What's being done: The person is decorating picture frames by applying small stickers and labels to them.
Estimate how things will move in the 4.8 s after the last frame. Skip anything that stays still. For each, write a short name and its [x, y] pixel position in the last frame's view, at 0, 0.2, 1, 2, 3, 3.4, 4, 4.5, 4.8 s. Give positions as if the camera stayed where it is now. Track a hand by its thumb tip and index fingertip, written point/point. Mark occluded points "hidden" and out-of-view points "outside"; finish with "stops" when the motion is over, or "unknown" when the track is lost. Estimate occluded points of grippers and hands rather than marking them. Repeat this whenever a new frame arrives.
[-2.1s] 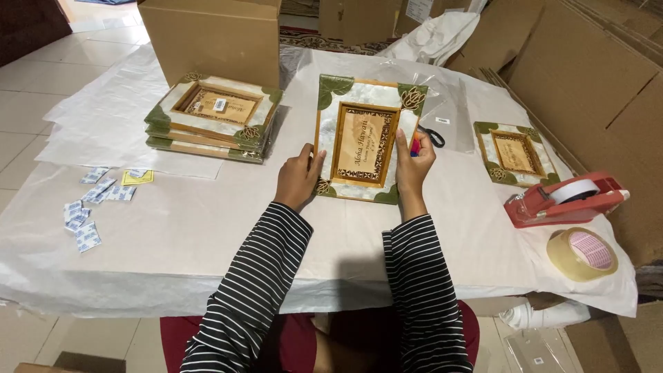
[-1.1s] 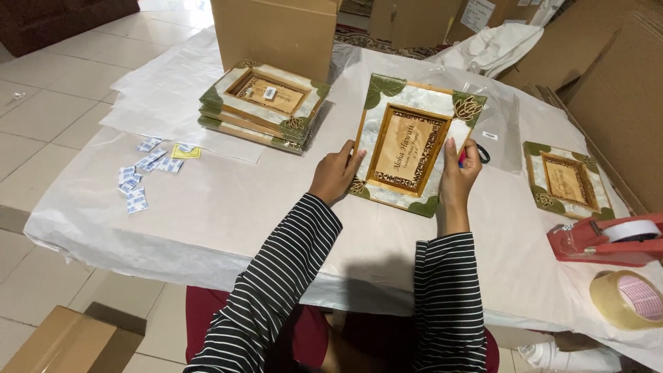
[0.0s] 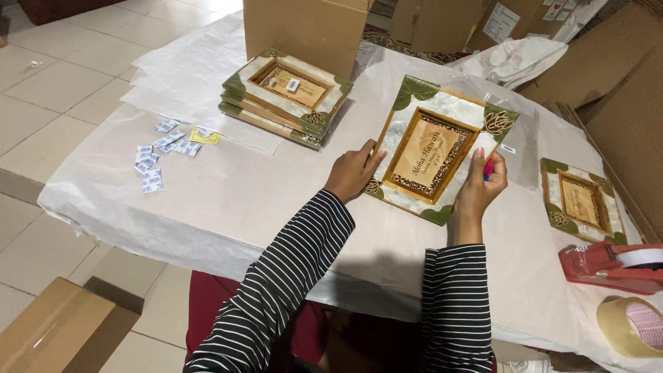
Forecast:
green and white picture frame with tan back: [433, 153] [431, 153] [443, 156] [385, 147] [396, 155] [396, 155] [425, 147] [392, 141] [406, 156]
small multicolored cloth: [489, 166] [492, 167] [505, 170] [385, 179] [398, 156] [448, 151] [494, 168] [448, 167] [483, 168]
left hand: [383, 153]/[376, 152] [383, 152]/[377, 151] [387, 157]/[379, 155] [381, 157]/[376, 150] [352, 171]/[358, 155] [348, 166]/[356, 154] [389, 157]/[395, 145] [358, 126]/[367, 126] [369, 144]/[368, 153]
right hand: [479, 144]/[479, 149] [474, 137]/[466, 149] [499, 151]/[495, 163] [375, 170]/[383, 173] [384, 168]/[394, 136] [441, 154]/[452, 129] [499, 161]/[484, 167] [447, 153]/[439, 163] [477, 170]/[491, 170]

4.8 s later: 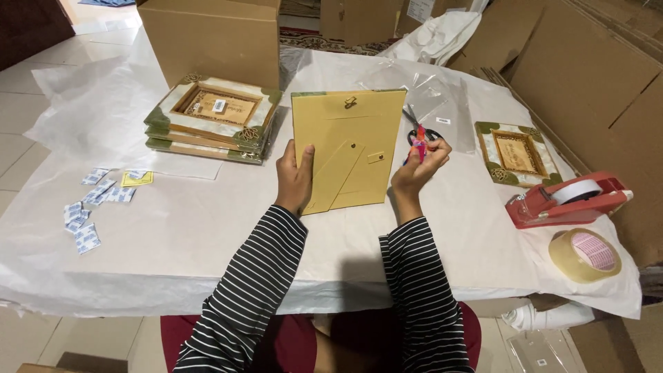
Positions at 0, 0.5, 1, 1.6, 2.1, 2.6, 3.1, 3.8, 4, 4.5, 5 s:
small multicolored cloth: [420, 145] [375, 136] [330, 106] [366, 103] [353, 110] [388, 112] [317, 123] [370, 110] [388, 108] [311, 124] [332, 117]
right hand: [414, 148]/[427, 145] [370, 140]/[375, 127] [334, 118]/[321, 99] [370, 115]/[367, 96] [334, 126]/[358, 93] [381, 117]/[403, 92] [306, 143]/[316, 110] [367, 124]/[375, 96] [383, 122]/[397, 96] [305, 146]/[313, 112] [330, 135]/[330, 107]

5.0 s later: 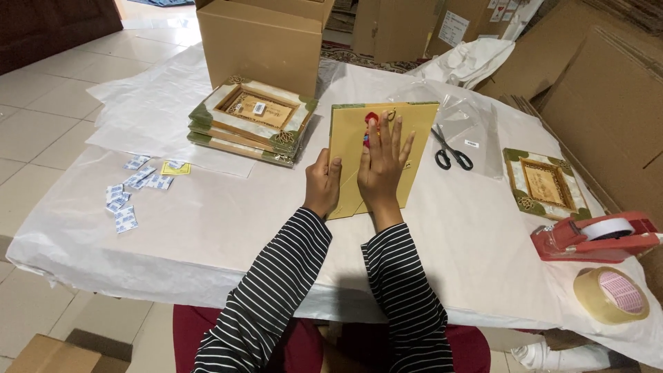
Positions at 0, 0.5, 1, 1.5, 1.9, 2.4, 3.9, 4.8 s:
small multicolored cloth: [370, 128] [413, 125] [384, 134] [393, 129] [405, 132] [408, 134] [405, 140] [389, 134]
right hand: [365, 145]/[369, 119] [404, 138]/[415, 110] [379, 143]/[389, 119] [383, 140]/[388, 116] [393, 138]/[392, 115] [398, 138]/[396, 119] [400, 129]/[399, 124] [378, 147]/[396, 114]

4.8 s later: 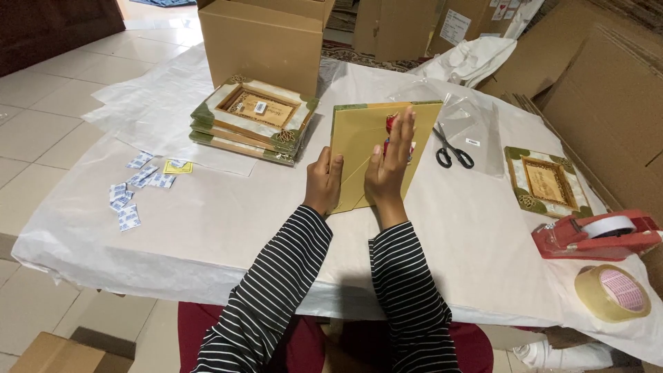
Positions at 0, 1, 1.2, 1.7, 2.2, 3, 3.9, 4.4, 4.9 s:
small multicolored cloth: [392, 133] [348, 148] [350, 147] [380, 144] [411, 140] [356, 151] [344, 162] [368, 151] [393, 140]
right hand: [380, 146]/[399, 113] [337, 157]/[347, 127] [338, 157]/[337, 132] [366, 150]/[368, 125] [401, 143]/[413, 114] [347, 155]/[355, 128] [338, 166]/[336, 141] [336, 177]/[326, 154] [386, 148]/[401, 121]

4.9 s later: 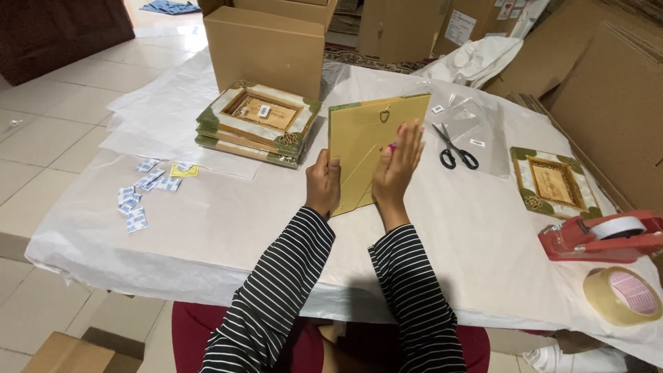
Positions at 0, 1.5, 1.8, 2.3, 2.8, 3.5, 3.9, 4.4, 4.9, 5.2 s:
green and white picture frame with tan back: [374, 152] [378, 153] [376, 152] [376, 152] [372, 151] [351, 149] [354, 148] [350, 148] [342, 143] [345, 140]
small multicolored cloth: [396, 141] [389, 149] [404, 144] [394, 149] [378, 160] [380, 165] [380, 159] [375, 154] [357, 170] [352, 181]
left hand: [333, 161]/[340, 164] [345, 160]/[344, 165] [342, 158]/[341, 165] [348, 160]/[341, 164] [353, 164]/[340, 159] [348, 165]/[330, 145] [357, 167]/[332, 145] [358, 164]/[330, 147] [356, 158]/[322, 145] [356, 156]/[325, 145]
right hand: [389, 148]/[404, 122] [386, 149]/[401, 122] [397, 150]/[418, 124] [391, 157]/[402, 127] [375, 162]/[374, 151] [377, 166]/[378, 154] [376, 166]/[377, 154] [376, 169]/[381, 148] [363, 172]/[366, 139] [351, 179]/[368, 136]

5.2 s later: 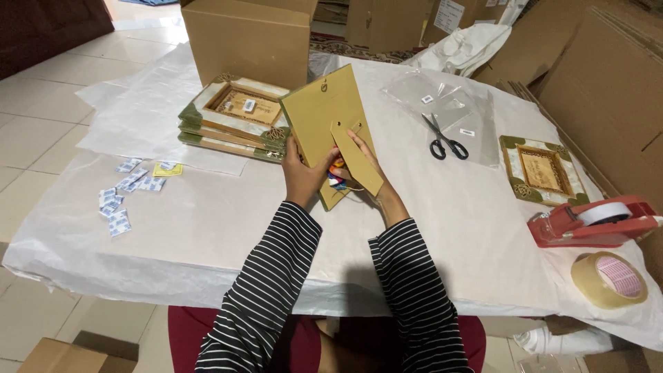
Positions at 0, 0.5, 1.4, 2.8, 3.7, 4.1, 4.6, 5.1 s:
green and white picture frame with tan back: [327, 134] [329, 130] [331, 133] [344, 133] [345, 136] [366, 158] stops
small multicolored cloth: [338, 174] [331, 175] [350, 157] [358, 164] [374, 160] [418, 141] [426, 140] [426, 141]
left hand: [338, 149]/[306, 139] [327, 141]/[305, 136] [324, 142]/[310, 137] [331, 147]/[322, 139] [325, 145]/[324, 142] [333, 150]/[334, 146] [328, 141]/[335, 141] [329, 148]/[331, 157]
right hand: [337, 173]/[352, 129] [333, 186]/[347, 148] [345, 153]/[352, 143] [352, 170]/[355, 165] [374, 158]/[377, 154] [420, 141]/[420, 141] [423, 130]/[423, 134] [414, 128]/[427, 123]

